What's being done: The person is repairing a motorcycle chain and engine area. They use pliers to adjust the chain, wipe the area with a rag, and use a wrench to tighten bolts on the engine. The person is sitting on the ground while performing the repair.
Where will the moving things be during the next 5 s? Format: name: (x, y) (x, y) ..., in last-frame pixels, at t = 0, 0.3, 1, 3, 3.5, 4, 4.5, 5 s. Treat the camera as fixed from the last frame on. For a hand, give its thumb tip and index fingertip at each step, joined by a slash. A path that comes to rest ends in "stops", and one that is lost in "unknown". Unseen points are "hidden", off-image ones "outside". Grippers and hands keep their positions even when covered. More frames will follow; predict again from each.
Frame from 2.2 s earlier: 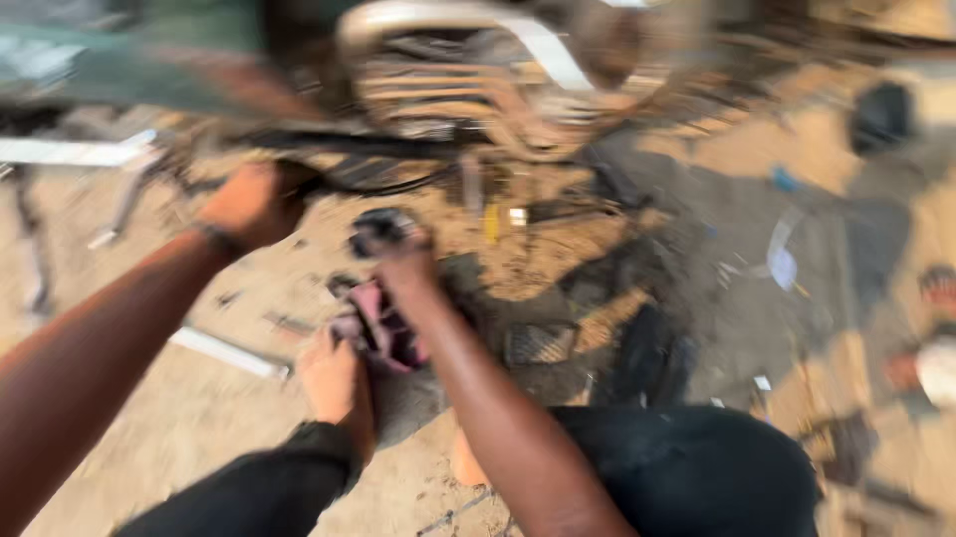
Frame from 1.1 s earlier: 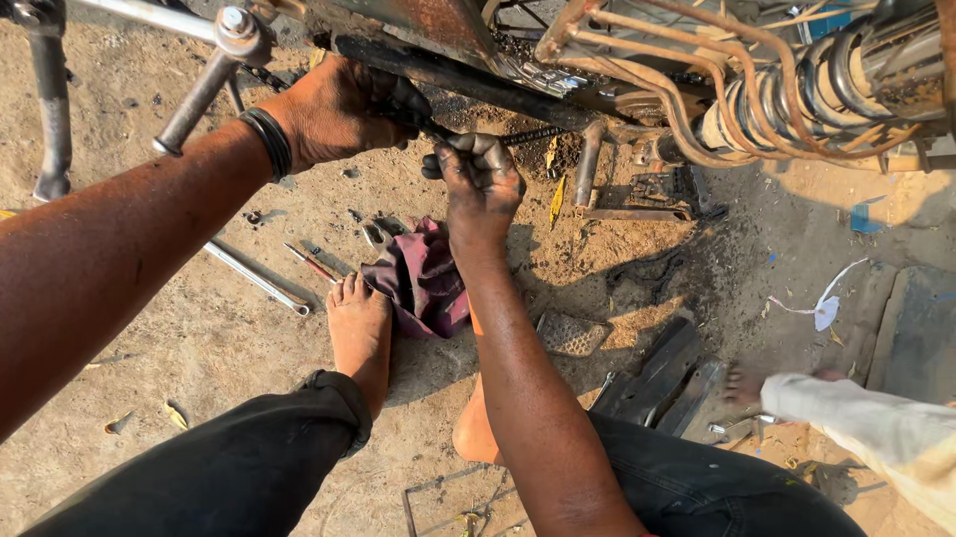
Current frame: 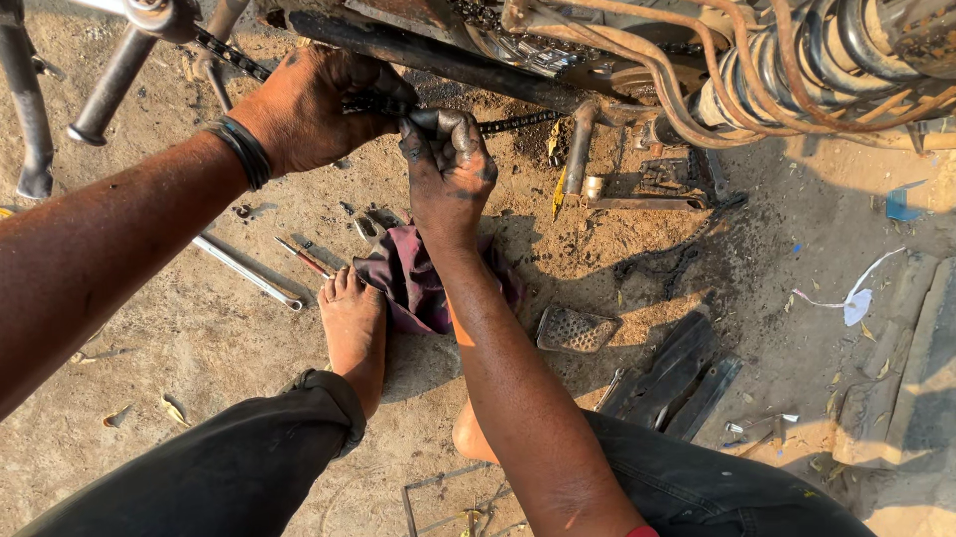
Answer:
black motorcycle drive chain: (433, 119) (446, 128) (442, 134) (470, 123) (458, 125) (524, 89) (553, 97) (562, 99)
red-handled pliers: (366, 228) (366, 228) (366, 228) (432, 253) (459, 211) (502, 194) (474, 192) (475, 190)
maroon rag: (418, 280) (418, 280) (441, 285) outside stops
left hand: (396, 124)/(408, 99) (397, 116)/(411, 96) (381, 118)/(396, 97) (396, 107)/(397, 83) (387, 114)/(399, 82) (450, 77)/(466, 50) (473, 81)/(422, 77) (470, 88)/(483, 64)
right hand: (405, 126)/(415, 114) (415, 138)/(422, 121) (419, 350)/(434, 312) (409, 295)/(430, 236) (462, 273)/(493, 221) (511, 289)/(500, 267) (531, 291)/(487, 270) (543, 259)/(506, 263)

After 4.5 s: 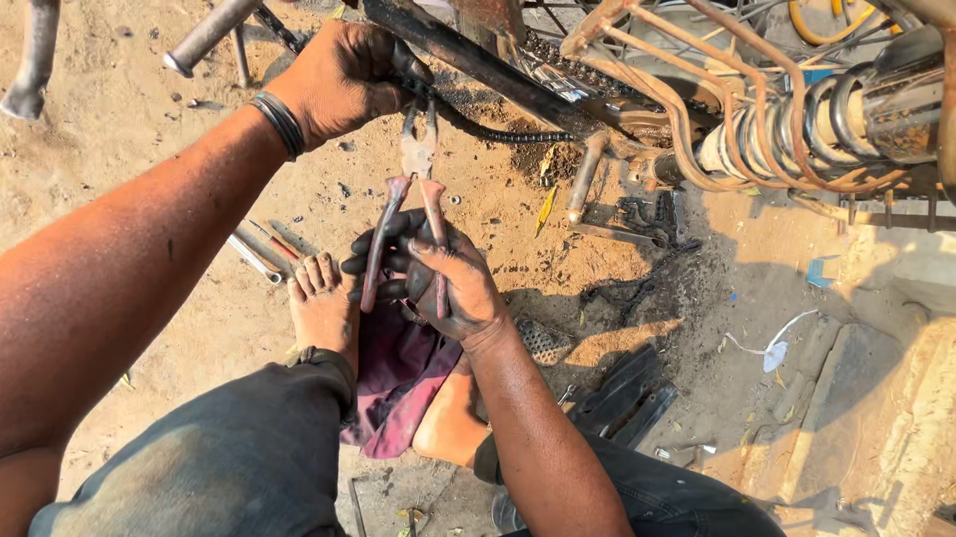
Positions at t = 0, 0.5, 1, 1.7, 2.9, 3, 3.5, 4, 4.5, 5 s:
black motorcycle drive chain: (460, 122) (466, 124) (468, 126) (468, 131) (477, 144) (473, 142) (484, 150) (488, 151) (493, 142) (455, 110)
red-handled pliers: (415, 186) (424, 180) (425, 185) (420, 187) (423, 202) (425, 200) (439, 200) (438, 206) (460, 200) (484, 157)
left hand: (407, 100)/(370, 91) (403, 105)/(414, 91) (405, 103)/(396, 95) (408, 107)/(404, 98) (417, 109)/(431, 96) (420, 112)/(436, 99) (433, 108)/(442, 96) (398, 133)/(411, 106) (366, 300)/(367, 268) (366, 304)/(368, 272)
right hand: (420, 245)/(393, 228) (437, 230)/(411, 229) (437, 227)/(419, 227) (430, 218)/(405, 227) (409, 244)/(401, 229) (414, 238)/(407, 234) (450, 231)/(435, 237) (451, 239)/(429, 243) (450, 251)/(444, 219) (520, 214)/(510, 168)

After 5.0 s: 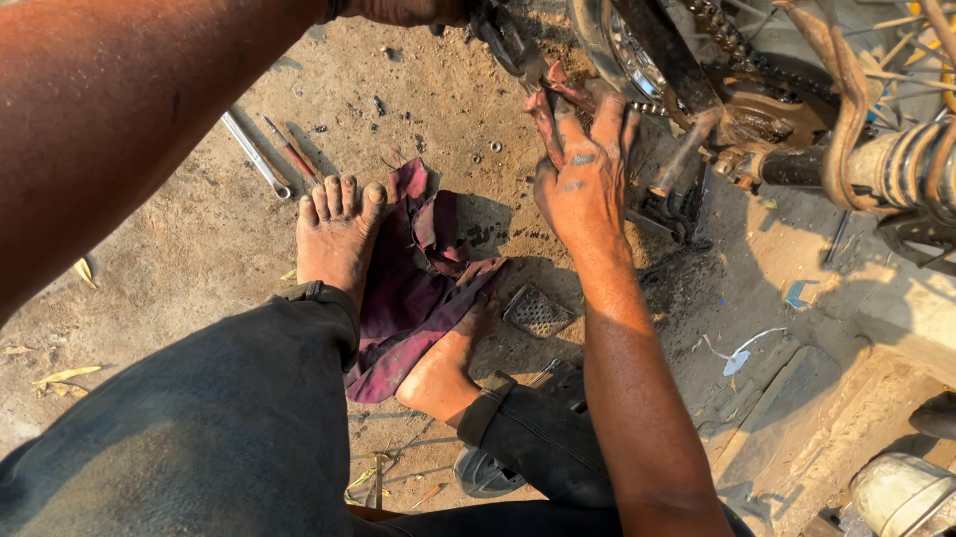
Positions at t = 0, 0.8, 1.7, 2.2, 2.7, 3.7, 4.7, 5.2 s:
black motorcycle drive chain: (500, 37) (496, 43) (499, 46) (548, 96) (539, 86) (628, 111) (554, 70) (559, 74)
red-handled pliers: (545, 92) (535, 99) (543, 93) (524, 139) (493, 180) stops
maroon rag: (418, 283) (418, 283) (418, 283) (418, 283) (420, 330) (455, 119) (409, 158) (410, 161)
left hand: (362, 223)/(371, 191) (363, 223)/(371, 190) (366, 219)/(374, 186) (366, 224)/(374, 195) (368, 235)/(376, 202) (360, 215)/(369, 177) (353, 204)/(360, 162) (357, 204)/(363, 162)
right hand: (548, 165)/(552, 114) (538, 181)/(551, 108) (548, 151)/(555, 100) (515, 188)/(540, 137) (408, 280)/(407, 251) (516, 60)/(540, 26) (435, 188)/(439, 171) (419, 196)/(430, 177)

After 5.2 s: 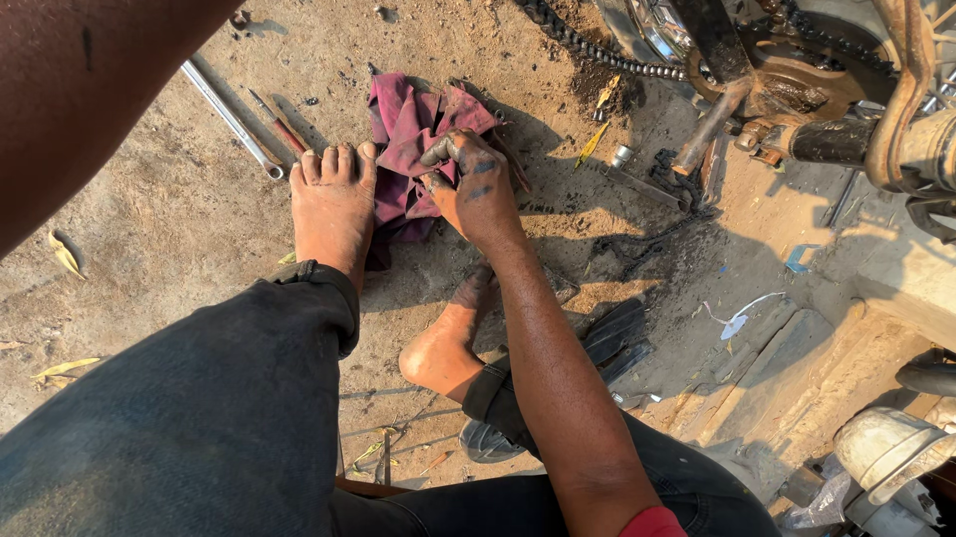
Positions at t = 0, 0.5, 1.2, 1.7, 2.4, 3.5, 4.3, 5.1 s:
black motorcycle drive chain: (575, 42) (566, 40) (564, 58) (588, 33) (541, 41) (599, 62) (556, 49) (574, 38)
red-handled pliers: (511, 161) (511, 161) (511, 161) (466, 164) (513, 172) (558, 85) (466, 95) (514, 32)
left hand: (357, 189)/(362, 143) (352, 183)/(360, 138) (361, 186)/(366, 144) (342, 187)/(351, 140) (388, 147)/(392, 113) (472, 54)/(495, 1) (371, 196)/(378, 151) (383, 183)/(392, 136)
right hand: (424, 180)/(436, 160) (413, 177)/(425, 161) (416, 195)/(422, 175) (473, 183)/(499, 153) (513, 219)/(516, 190) (557, 168)/(572, 108) (424, 126)/(440, 92) (476, 29)/(498, 19)

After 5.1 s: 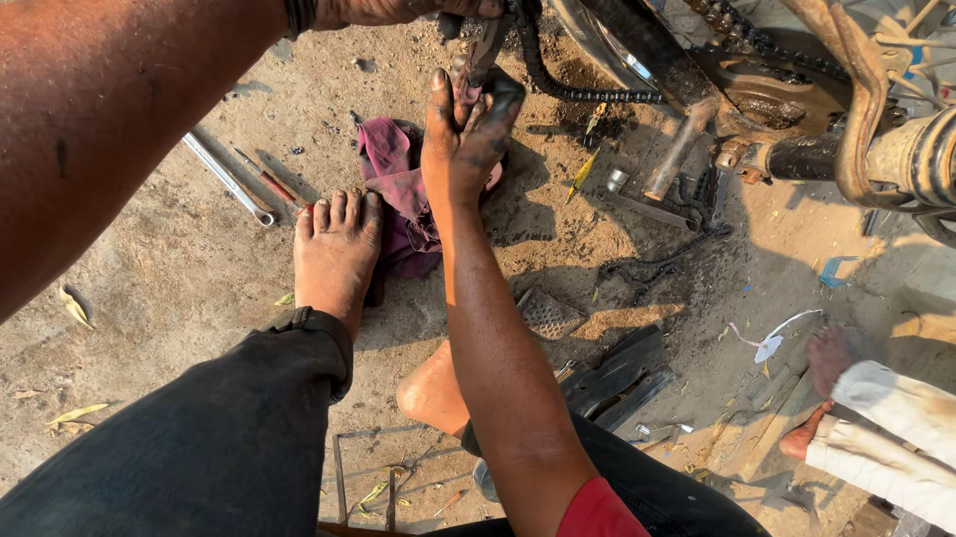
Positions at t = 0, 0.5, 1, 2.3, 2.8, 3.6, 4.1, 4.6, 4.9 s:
black motorcycle drive chain: (545, 82) (553, 81) (556, 81) (539, 87) (544, 86) (508, 66) (508, 66) hidden hidden
red-handled pliers: (471, 87) (479, 59) (484, 51) (444, 143) (449, 146) (418, 213) stops
steel ring wrench: (857, 228) (857, 228) (857, 228) (857, 228) (857, 228) (805, 230) (778, 230) (792, 242) (799, 248)
left hand: (360, 241)/(366, 193) (358, 240)/(364, 195) (357, 245)/(365, 195) (351, 248)/(370, 196) (357, 244)/(361, 203) (437, 123)/(443, 93) (703, 118)/(619, 93) (766, 118)/(756, 85) (723, 99)/(685, 68)
right hand: (438, 84)/(463, 72) (460, 74)/(466, 70) (466, 75)/(476, 62) (404, 162)/(389, 145) (399, 148)/(394, 158) (462, 251)/(474, 230) (791, 260)/(774, 249) (927, 176)/(912, 182) (801, 169)/(804, 156)

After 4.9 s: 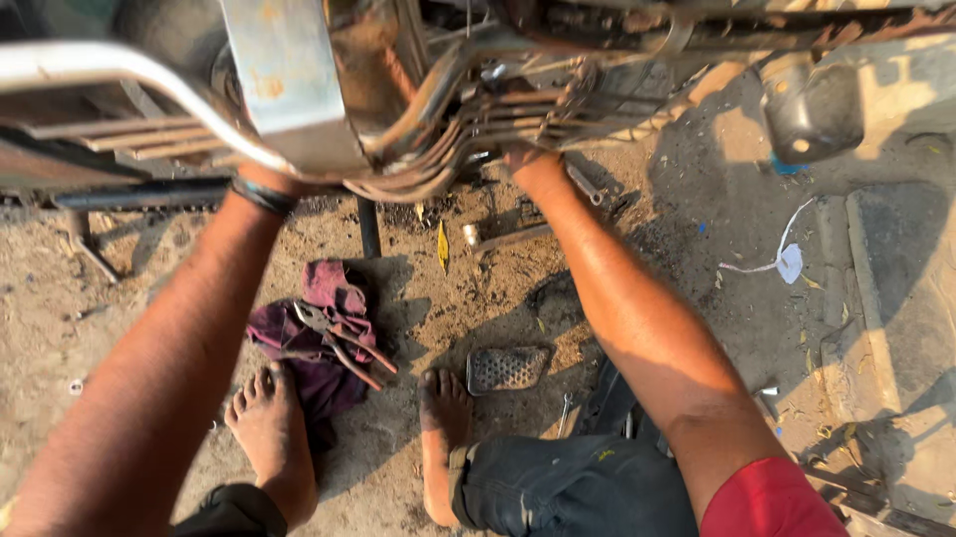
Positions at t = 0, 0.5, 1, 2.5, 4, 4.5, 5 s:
left hand: (371, 138)/(344, 138) (366, 112)/(334, 97) (364, 166)/(319, 124) (290, 165)/(284, 163) (334, 191)/(313, 148) (331, 197)/(291, 156) (364, 190)/(372, 206)
right hand: (485, 133)/(488, 122) (434, 102)/(434, 96) (469, 78)/(461, 86) (516, 102)/(520, 101) (530, 92)/(503, 95) (525, 104)/(494, 117) (575, 101)/(595, 98)

